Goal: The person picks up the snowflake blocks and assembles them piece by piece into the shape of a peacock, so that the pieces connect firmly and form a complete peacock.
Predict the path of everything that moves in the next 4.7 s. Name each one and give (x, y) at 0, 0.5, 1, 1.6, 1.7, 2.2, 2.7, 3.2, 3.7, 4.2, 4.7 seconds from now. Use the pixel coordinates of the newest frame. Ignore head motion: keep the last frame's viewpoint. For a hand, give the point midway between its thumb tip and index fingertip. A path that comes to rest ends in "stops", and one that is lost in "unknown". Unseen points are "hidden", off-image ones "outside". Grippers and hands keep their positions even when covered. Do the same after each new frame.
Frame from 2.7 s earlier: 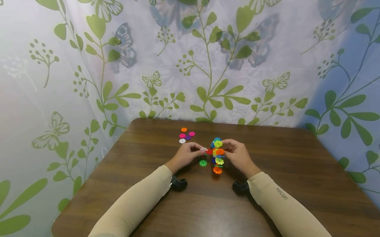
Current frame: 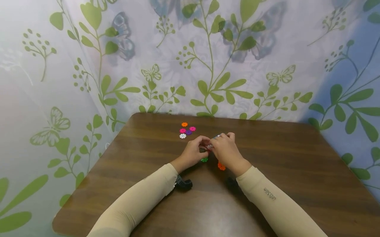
gray snowflake block: (210, 146) (212, 145) (212, 146) (224, 144) (224, 144) (224, 143) (223, 143) (223, 145) (222, 146) hidden hidden
green snowflake block: (204, 159) (204, 159) (202, 154) (204, 154) (204, 154) (208, 156) (210, 151) stops
left hand: (213, 147) (207, 154) (206, 156) (208, 155) (209, 155) (210, 154) (211, 151) (213, 150) stops
right hand: (213, 147) (213, 146) (214, 148) (222, 145) (223, 146) (224, 145) (222, 146) (221, 146) stops

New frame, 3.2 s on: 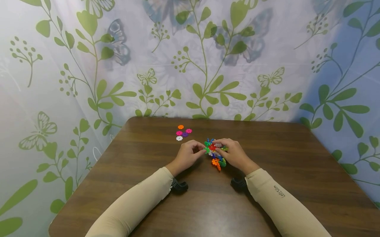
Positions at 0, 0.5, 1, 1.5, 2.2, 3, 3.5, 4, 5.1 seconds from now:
multicolored snowflake block assembly: (216, 153) (216, 155) (215, 155) (215, 155) (223, 152) (243, 148) stops
gray snowflake block: (218, 145) (217, 146) hidden hidden (226, 144) (246, 139) stops
green snowflake block: (207, 150) (207, 151) (208, 150) (208, 149) (215, 147) (235, 143) stops
purple snowflake block: (185, 134) (185, 134) (185, 134) (185, 134) (185, 134) (185, 134) (185, 134) (185, 134) (196, 147)
left hand: (208, 151) (209, 152) (210, 151) (210, 151) (207, 149) (182, 143) (180, 143) (182, 139) (188, 141)
right hand: (217, 146) (216, 148) (216, 149) (215, 149) (224, 145) (246, 141) (222, 137) (191, 137) (198, 147)

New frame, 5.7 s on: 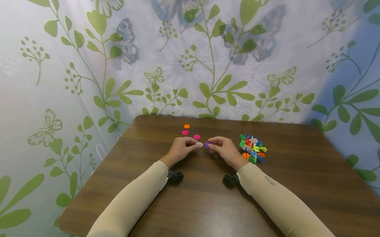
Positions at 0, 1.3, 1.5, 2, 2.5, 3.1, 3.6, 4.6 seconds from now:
white snowflake block: (200, 144) (203, 146) (202, 142) (207, 143) (209, 146) (207, 145) (206, 146) (210, 145)
purple snowflake block: (207, 145) (206, 148) (205, 144) (213, 142) (213, 144) (212, 144) (211, 144) (216, 144)
pink snowflake block: (185, 132) (185, 132) (185, 132) (185, 132) (186, 136) (196, 143) (201, 146) (205, 143)
left hand: (202, 146) (205, 147) (205, 144) (190, 134) (190, 139) (200, 146) (205, 147) (201, 144)

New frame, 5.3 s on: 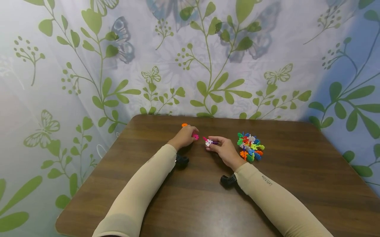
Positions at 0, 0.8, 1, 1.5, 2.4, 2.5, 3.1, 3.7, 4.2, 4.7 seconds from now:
pink snowflake block: (195, 137) (201, 142) (201, 143) (201, 143) (202, 143) (203, 143) (204, 147) (204, 149) (203, 150) (201, 147)
orange snowflake block: (185, 124) (185, 124) (185, 124) (185, 124) (185, 124) (185, 124) (185, 124) (185, 128) (189, 131) (200, 136)
left hand: (200, 137) (203, 144) (204, 144) (206, 144) (205, 143) (199, 139) (184, 128) (187, 128) (191, 131) (202, 137)

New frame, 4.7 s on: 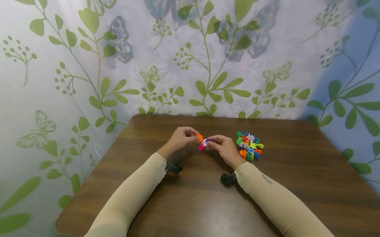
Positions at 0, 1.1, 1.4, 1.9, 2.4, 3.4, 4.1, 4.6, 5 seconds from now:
white snowflake block: (204, 143) hidden hidden hidden hidden (198, 150) stops
purple snowflake block: (209, 140) hidden hidden hidden (204, 150) (200, 143) stops
pink snowflake block: (201, 147) (200, 151) (201, 151) (200, 148) (198, 156) stops
orange snowflake block: (200, 138) (202, 146) (203, 146) (203, 143) (200, 152) (205, 149) stops
left hand: (202, 138) (205, 143) (205, 144) (206, 141) (206, 146) (203, 147) stops
right hand: (210, 141) (208, 146) (208, 147) (209, 144) (207, 150) (245, 132) (250, 139) (251, 142) (253, 137)

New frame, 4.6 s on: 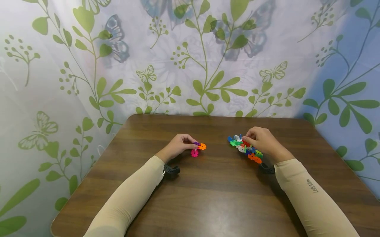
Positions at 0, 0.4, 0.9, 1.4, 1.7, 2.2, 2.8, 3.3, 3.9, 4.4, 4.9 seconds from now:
multicolored snowflake block assembly: (245, 148) (245, 148) (245, 148) (239, 150) (241, 154) (243, 155) (239, 154) (229, 149) (225, 150) stops
green snowflake block: (235, 143) (234, 143) (234, 143) (234, 156) hidden hidden hidden hidden hidden hidden hidden
white snowflake block: (195, 149) (195, 149) (195, 149) (195, 149) (195, 149) (195, 148) (195, 149) (202, 152) (210, 154) stops
purple snowflake block: (197, 144) (196, 144) (196, 143) (196, 143) (196, 143) (196, 143) (196, 144) (203, 146) (210, 148) stops
pink snowflake block: (194, 153) (194, 153) (194, 153) (194, 153) (194, 153) (194, 153) (194, 154) (201, 156) (209, 159) stops
orange snowflake block: (202, 147) (201, 147) (201, 146) (202, 147) (202, 147) (202, 146) (202, 147) (209, 148) (216, 150) stops
left hand: (199, 146) (199, 146) (199, 146) (199, 146) (199, 146) (199, 146) (199, 146) (206, 149) (213, 151) stops
right hand: (248, 140) (250, 135) (249, 140) (245, 141) (245, 144) (244, 149) (244, 149) (233, 145) (230, 146) stops

